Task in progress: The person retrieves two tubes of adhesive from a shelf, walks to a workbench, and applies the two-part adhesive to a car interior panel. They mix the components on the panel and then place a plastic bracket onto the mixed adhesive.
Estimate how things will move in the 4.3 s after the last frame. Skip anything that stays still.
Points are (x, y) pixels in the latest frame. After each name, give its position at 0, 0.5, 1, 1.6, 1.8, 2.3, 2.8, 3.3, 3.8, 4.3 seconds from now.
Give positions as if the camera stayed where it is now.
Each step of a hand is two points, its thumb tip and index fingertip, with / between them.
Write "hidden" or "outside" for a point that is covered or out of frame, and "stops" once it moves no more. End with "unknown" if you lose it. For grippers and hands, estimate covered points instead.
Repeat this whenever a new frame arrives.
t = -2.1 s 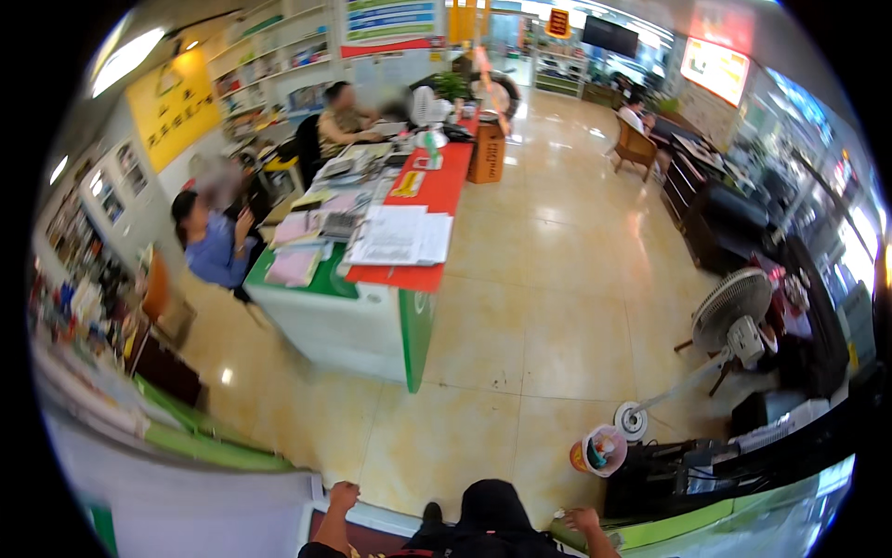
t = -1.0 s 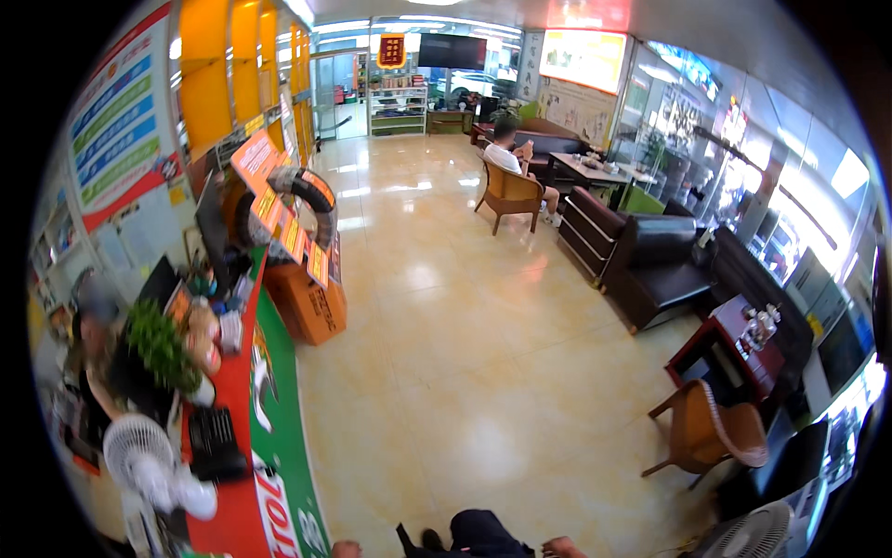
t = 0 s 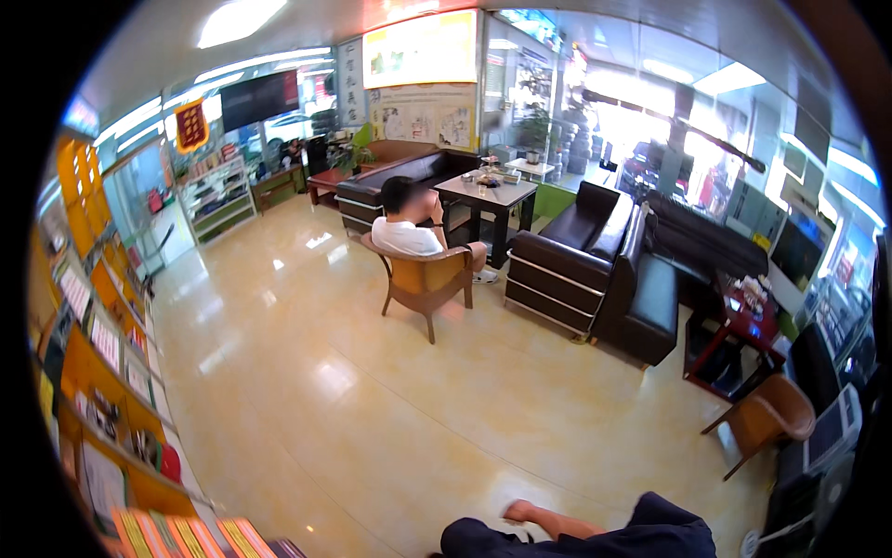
left hand: outside (242, 496)/(247, 499) (209, 438)/(212, 443) (170, 346)/(171, 350) (169, 348)/(171, 351) (133, 298)/(134, 299) (149, 291)/(149, 294) (128, 257)/(129, 261) (129, 261)/(130, 263) (124, 245)/(125, 247)
right hand: (502, 518)/(508, 516) (392, 450)/(398, 454) (276, 345)/(279, 351) (258, 322)/(262, 322) (209, 278)/(212, 284) (218, 293)/(219, 296) (187, 249)/(188, 252) (175, 236)/(176, 238) (160, 231)/(160, 232) (145, 208)/(145, 210)

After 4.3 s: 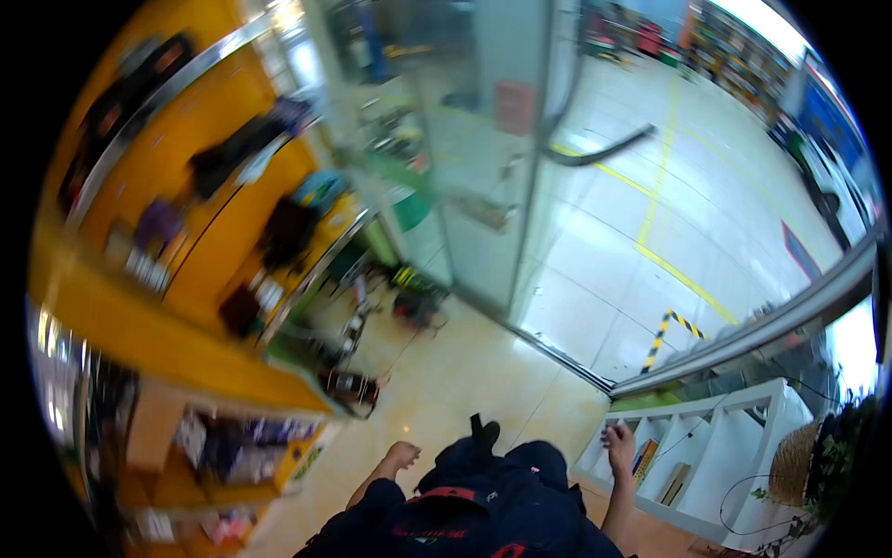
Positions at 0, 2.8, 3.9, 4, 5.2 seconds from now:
left hand: (421, 448)/(419, 456) (587, 69)/(586, 71) (580, 39)/(579, 40) (579, 39)/(577, 40) (541, 37)/(540, 38)
right hand: (610, 428)/(606, 426) (645, 3)/(645, 1) (626, 22)/(626, 21) (621, 22)/(621, 21) (559, 24)/(559, 25)

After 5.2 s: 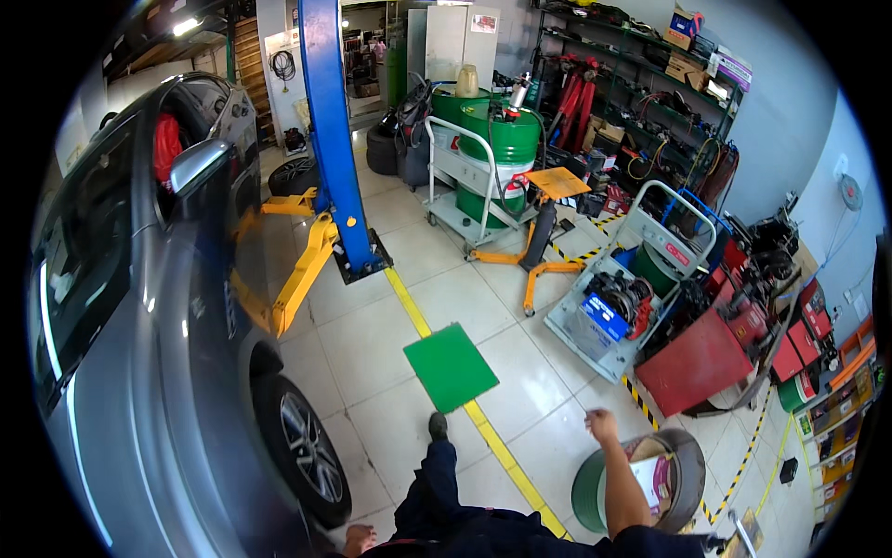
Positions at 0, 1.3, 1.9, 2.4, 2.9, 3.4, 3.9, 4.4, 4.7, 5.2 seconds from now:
left hand: (375, 543)/(372, 539) (383, 198)/(385, 204) (330, 187)/(328, 192) (327, 166)/(325, 170) (325, 110)/(327, 111) (341, 115)/(341, 116) (356, 79)/(357, 82) (339, 88)/(340, 88) stops
right hand: (588, 412)/(585, 413) (412, 160)/(411, 164) (374, 138)/(373, 142) (379, 127)/(378, 127) (382, 119)/(381, 123) (384, 102)/(385, 104) (384, 96)/(383, 98) (376, 75)/(376, 78) stops

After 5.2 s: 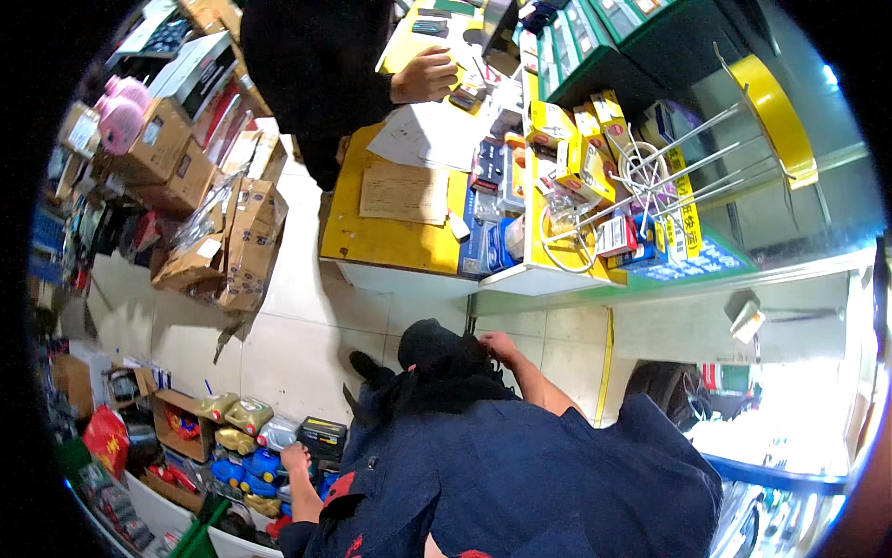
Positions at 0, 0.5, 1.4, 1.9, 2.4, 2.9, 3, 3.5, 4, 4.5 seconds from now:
blue and white adhesive box: hidden hidden (566, 152) (525, 132) (527, 356) (622, 436) (629, 439) (640, 464) (692, 469) (718, 470)
left hand: (293, 441)/(296, 445) (316, 329)/(319, 331) (273, 265)/(274, 271) (278, 249)/(278, 256) (471, 351)/(493, 306) (601, 428)/(637, 422) (614, 440)/(647, 436) (638, 467)/(649, 468) (672, 459)/(676, 457) (717, 472)/(719, 472)
right hand: (475, 341)/(478, 345) (512, 183)/(520, 168) (560, 190)/(571, 191) (527, 134)/(561, 139) (524, 380)/(549, 356) (615, 449)/(621, 438) (623, 445)/(625, 438) (633, 471)/(633, 463) (669, 458)/(671, 452) (715, 477)/(714, 473)

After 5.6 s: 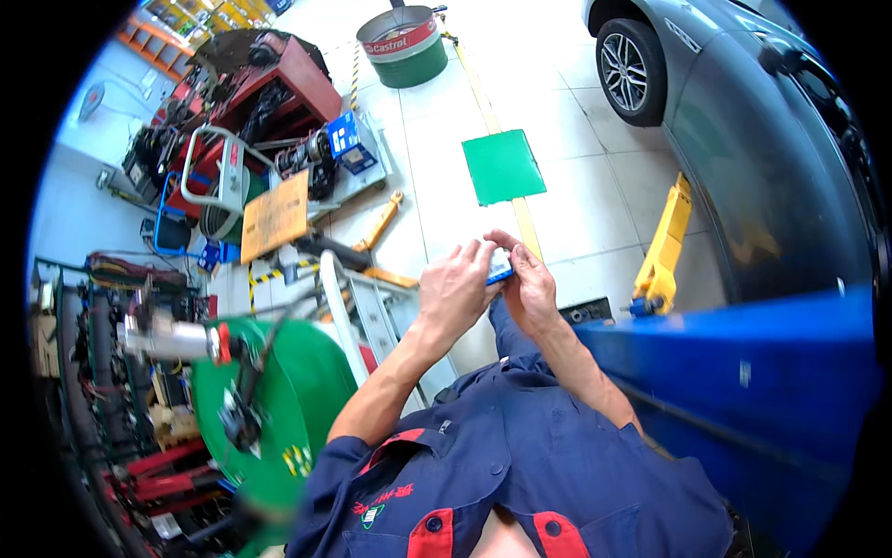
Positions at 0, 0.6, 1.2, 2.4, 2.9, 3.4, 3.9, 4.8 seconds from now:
blue and white adhesive box: (498, 266) (418, 47) outside outside outside outside outside hidden
small red mixing spatula: hidden hidden hidden hidden outside (571, 9) hidden hidden
left hand: (504, 281)/(491, 246) (410, 52)/(410, 39) outside outside outside outside outside outside
right hand: (519, 247)/(493, 236) (427, 44)/(421, 49) outside outside outside (568, 14)/(570, 16) outside outside

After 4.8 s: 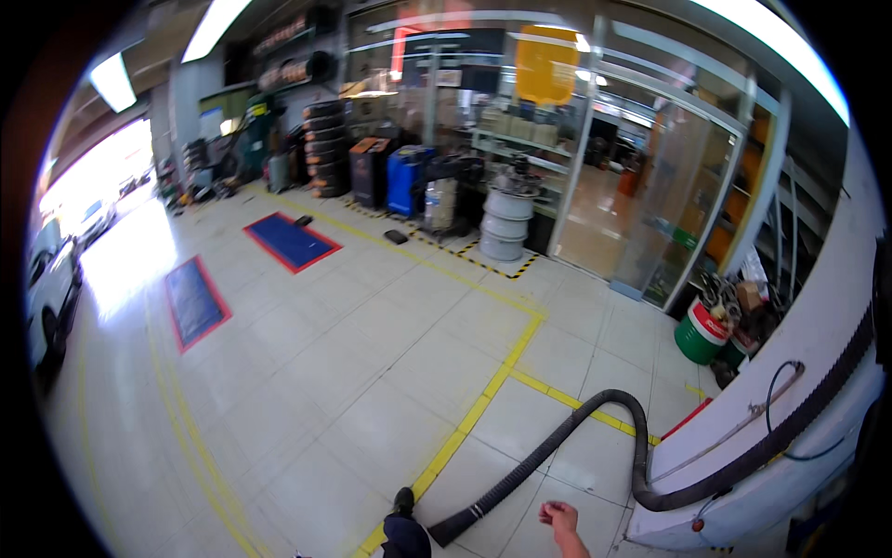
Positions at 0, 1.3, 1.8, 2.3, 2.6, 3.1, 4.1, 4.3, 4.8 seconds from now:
blue and white adhesive box: hidden (571, 221) (599, 182) (610, 170) (601, 180) (586, 181) (564, 183) (565, 176) (570, 164)
red and white adhesive tube: hidden (577, 221) (605, 184) (625, 173) (627, 184) (610, 171) (600, 160) stops
blue and white adhesive tube: hidden (574, 219) (602, 182) (613, 169) (603, 180) hidden hidden hidden hidden
left hand: (309, 554)/(308, 555) (576, 220)/(574, 222) (604, 183)/(604, 183) (613, 168)/(614, 170) (603, 181)/(603, 181) (560, 202)/(558, 204) (567, 183)/(564, 185) (566, 176)/(565, 177) (570, 164)/(569, 164)
right hand: (546, 506)/(545, 504) (605, 259)/(603, 264) (607, 185)/(608, 186) (629, 172)/(629, 172) (630, 183)/(630, 184) (613, 170)/(613, 170) (602, 159)/(602, 159) stops

